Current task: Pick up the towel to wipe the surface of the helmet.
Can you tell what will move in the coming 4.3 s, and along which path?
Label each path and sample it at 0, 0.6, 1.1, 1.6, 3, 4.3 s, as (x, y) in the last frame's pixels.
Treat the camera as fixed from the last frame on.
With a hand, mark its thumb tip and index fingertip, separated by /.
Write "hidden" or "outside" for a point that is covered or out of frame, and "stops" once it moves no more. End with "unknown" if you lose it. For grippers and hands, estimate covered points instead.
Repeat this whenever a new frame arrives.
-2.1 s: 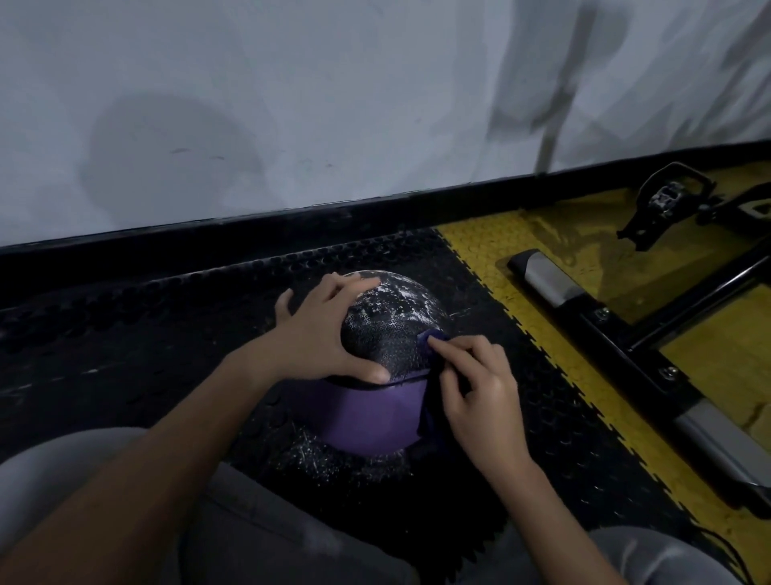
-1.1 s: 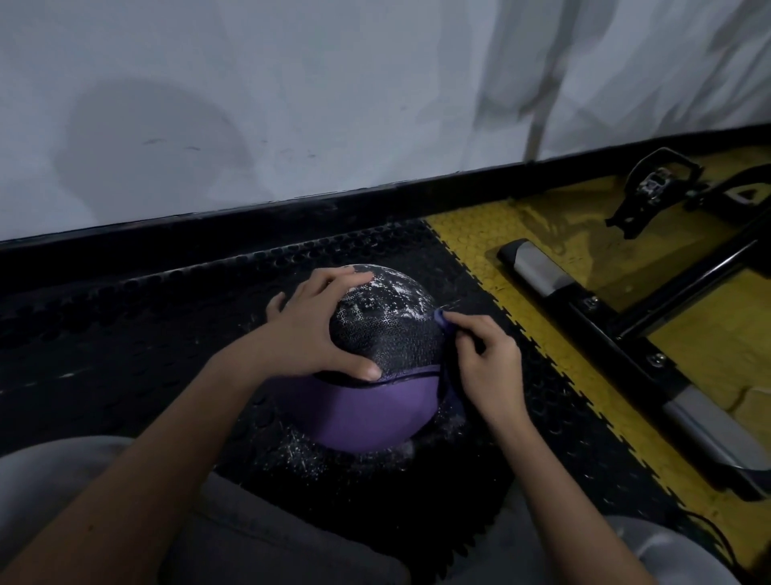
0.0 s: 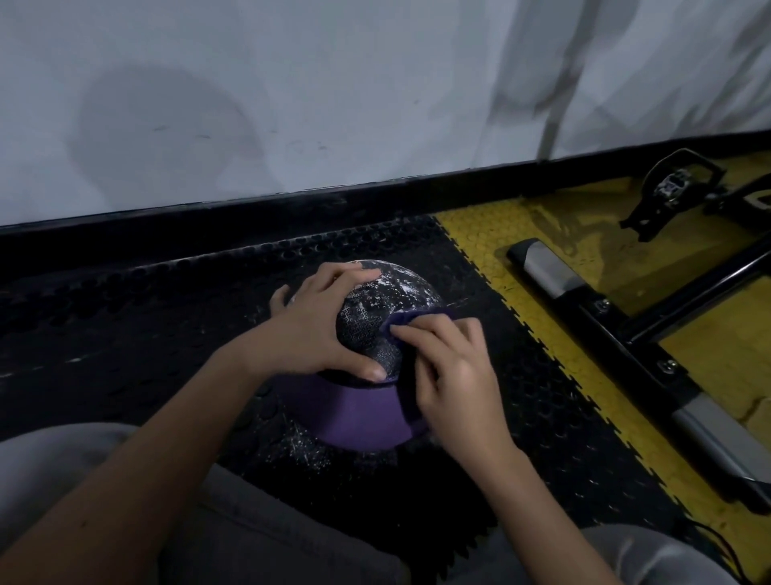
dark blue towel: (412, 352) (448, 363) (479, 348) (455, 348) (442, 342) (451, 341)
right hand: (419, 346)/(396, 325) (455, 325)/(447, 314) (473, 325)/(480, 289) (460, 328)/(448, 308) (447, 316)/(434, 312) (458, 307)/(445, 301)

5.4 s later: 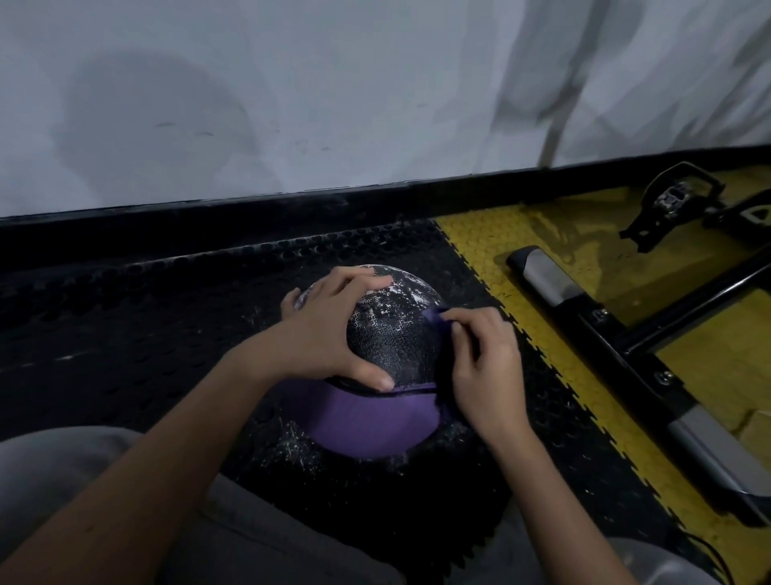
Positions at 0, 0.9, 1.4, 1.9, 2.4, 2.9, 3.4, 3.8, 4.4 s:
purple and black medicine ball (helmet): (366, 361) (352, 340) (351, 335) (351, 336) (354, 342) (354, 341) (358, 344) (360, 352) (364, 360)
dark blue towel: (443, 352) (409, 349) (409, 337) (396, 338) (419, 341) (442, 349) (422, 340) (428, 344) (425, 352)
left hand: (393, 388)/(397, 280) (343, 289)/(364, 269) (385, 297)/(352, 268) (371, 284)/(347, 270) (388, 303)/(362, 282) (390, 301)/(360, 280) (395, 310)/(364, 288) (390, 312)/(372, 302) (399, 323)/(389, 293)
right hand: (453, 322)/(438, 319) (416, 343)/(404, 331) (417, 335)/(407, 315) (405, 349)/(386, 323) (435, 340)/(421, 319) (453, 320)/(438, 308) (432, 335)/(418, 319) (436, 341)/(424, 324) (438, 345)/(424, 329)

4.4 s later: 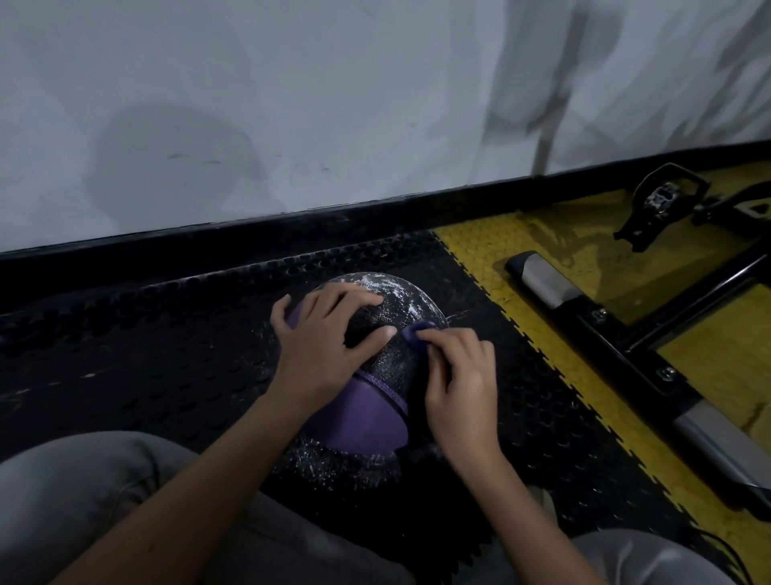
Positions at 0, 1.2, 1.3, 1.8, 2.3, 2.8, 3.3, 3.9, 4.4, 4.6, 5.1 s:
purple and black medicine ball (helmet): (364, 363) (368, 363) (366, 363) (372, 366) (367, 367) (378, 382) (379, 381) (379, 383) (384, 382) stops
dark blue towel: (422, 353) (440, 351) (414, 357) (460, 367) (446, 358) (446, 349) (432, 352) (450, 351) (462, 348) stops
left hand: (395, 327)/(386, 300) (399, 330)/(386, 304) (399, 332)/(387, 305) (385, 361)/(376, 285) (395, 354)/(372, 285) (410, 377)/(365, 276) (424, 374)/(369, 278) (423, 377)/(367, 280) (425, 381)/(380, 290) (421, 400)/(388, 293) (421, 387)/(393, 288)
right hand: (433, 347)/(420, 332) (445, 339)/(434, 328) (422, 352)/(410, 338) (470, 335)/(455, 326) (456, 331)/(442, 319) (448, 325)/(432, 323) (441, 339)/(425, 335) (460, 341)/(440, 339) (473, 330)/(451, 320) (474, 334)/(454, 323) (478, 341)/(455, 329)

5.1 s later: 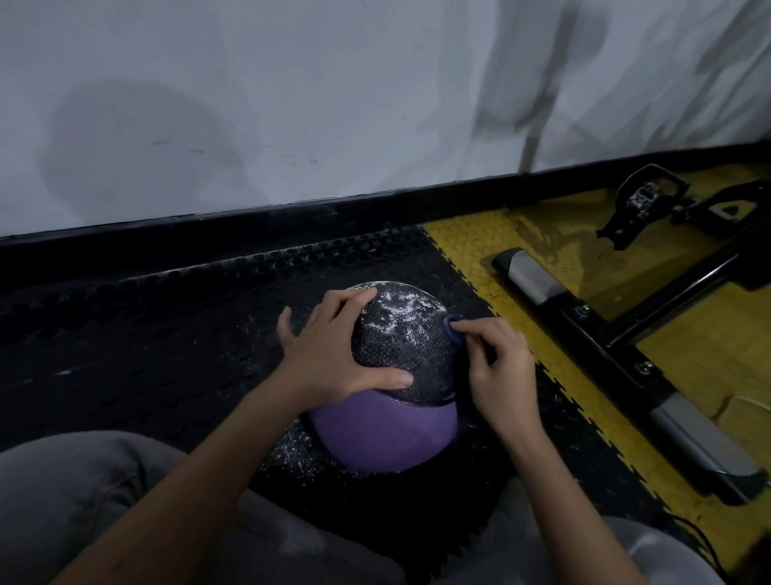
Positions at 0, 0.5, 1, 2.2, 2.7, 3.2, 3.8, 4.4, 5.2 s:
purple and black medicine ball (helmet): (381, 376) (389, 375) (390, 376) (395, 373) (398, 373) (401, 373) (402, 373) stops
dark blue towel: (458, 345) (455, 350) (443, 358) (462, 340) (470, 340) (467, 338) (456, 339) (469, 339) (467, 342)
left hand: (414, 382)/(385, 283) (427, 380)/(391, 281) (426, 382)/(388, 283) (443, 376)/(401, 282) (447, 383)/(404, 281) (444, 393)/(406, 283) (450, 395)/(407, 283) (411, 401)/(399, 297) (420, 392)/(401, 287)
right hand: (468, 336)/(446, 325) (463, 344)/(446, 332) (451, 349)/(432, 338) (469, 323)/(449, 314) (477, 325)/(458, 314) (473, 320)/(454, 312) (458, 324)/(441, 318) (476, 321)/(456, 314) (474, 326)/(456, 318)

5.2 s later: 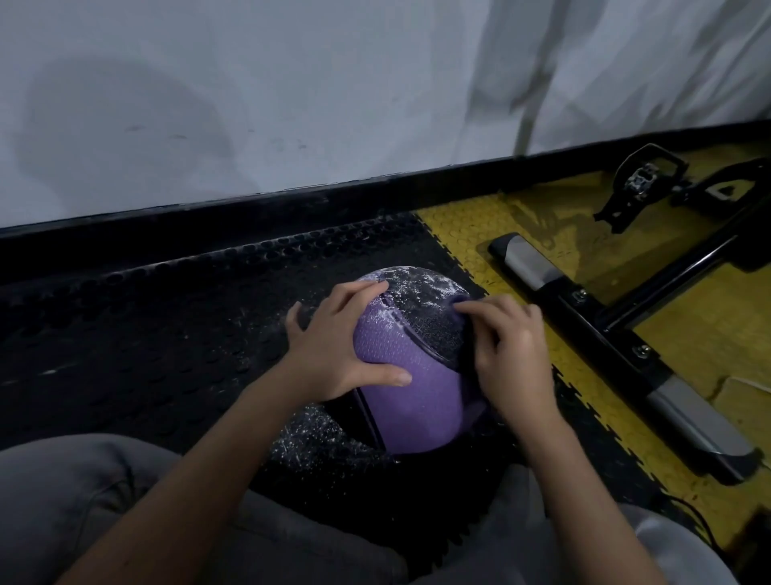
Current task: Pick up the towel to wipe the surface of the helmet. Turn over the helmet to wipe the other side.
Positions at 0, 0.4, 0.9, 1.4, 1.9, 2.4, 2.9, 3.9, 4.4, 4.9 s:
dark blue towel: (465, 332) (436, 342) (441, 343) (471, 333) (458, 369) (429, 354) (371, 349) (371, 343) (359, 340) (352, 331)
left hand: (417, 385)/(396, 276) (409, 384)/(389, 279) (407, 377)/(392, 276) (416, 383)/(392, 274) (411, 338)/(413, 321) (383, 307)/(392, 312) (356, 286)/(356, 278) (421, 346)/(422, 334) (400, 331)/(403, 327) (367, 310)/(368, 302)
right hand: (472, 314)/(453, 307) (440, 330)/(422, 319) (445, 335)/(429, 321) (476, 313)/(458, 303) (464, 329)/(453, 301) (474, 324)/(463, 308) (433, 350)/(459, 298) (402, 404)/(453, 302) (386, 415)/(435, 307) (385, 411)/(437, 302)

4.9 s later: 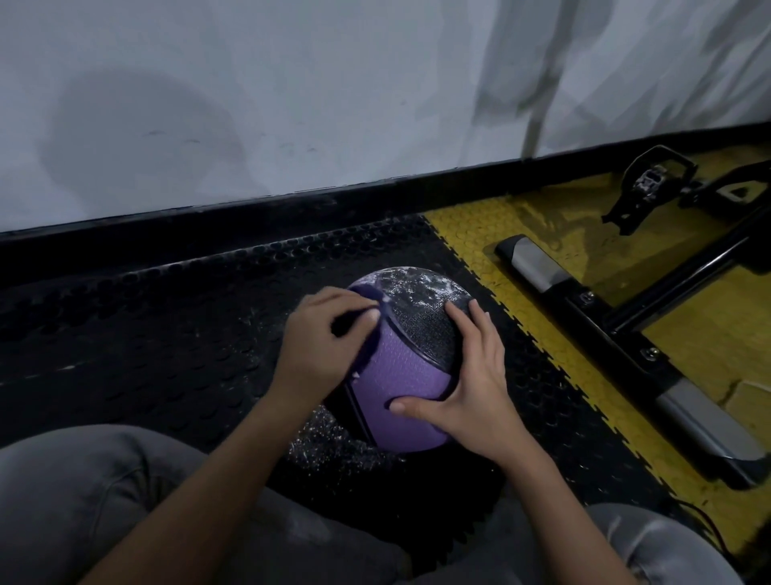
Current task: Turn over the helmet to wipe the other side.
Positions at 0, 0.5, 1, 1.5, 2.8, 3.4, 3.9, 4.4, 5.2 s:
dark blue towel: (359, 329) (345, 330) (352, 326) (356, 329) (360, 323) (361, 328) (369, 338) (318, 345) (309, 362)
left hand: (374, 308)/(375, 301) (359, 300)/(362, 291) (363, 294)/(362, 286) (371, 302)/(373, 293) (373, 293)/(374, 286) (379, 304)/(379, 296) (405, 335)/(406, 324) (320, 298)/(324, 294) (312, 328)/(321, 329)
right hand: (391, 407)/(443, 301) (391, 403)/(449, 296) (394, 402)/(454, 299) (383, 413)/(433, 308) (385, 402)/(444, 299) (383, 398)/(448, 302) (386, 399)/(451, 302) (482, 317)/(472, 318) (485, 321)/(447, 330)

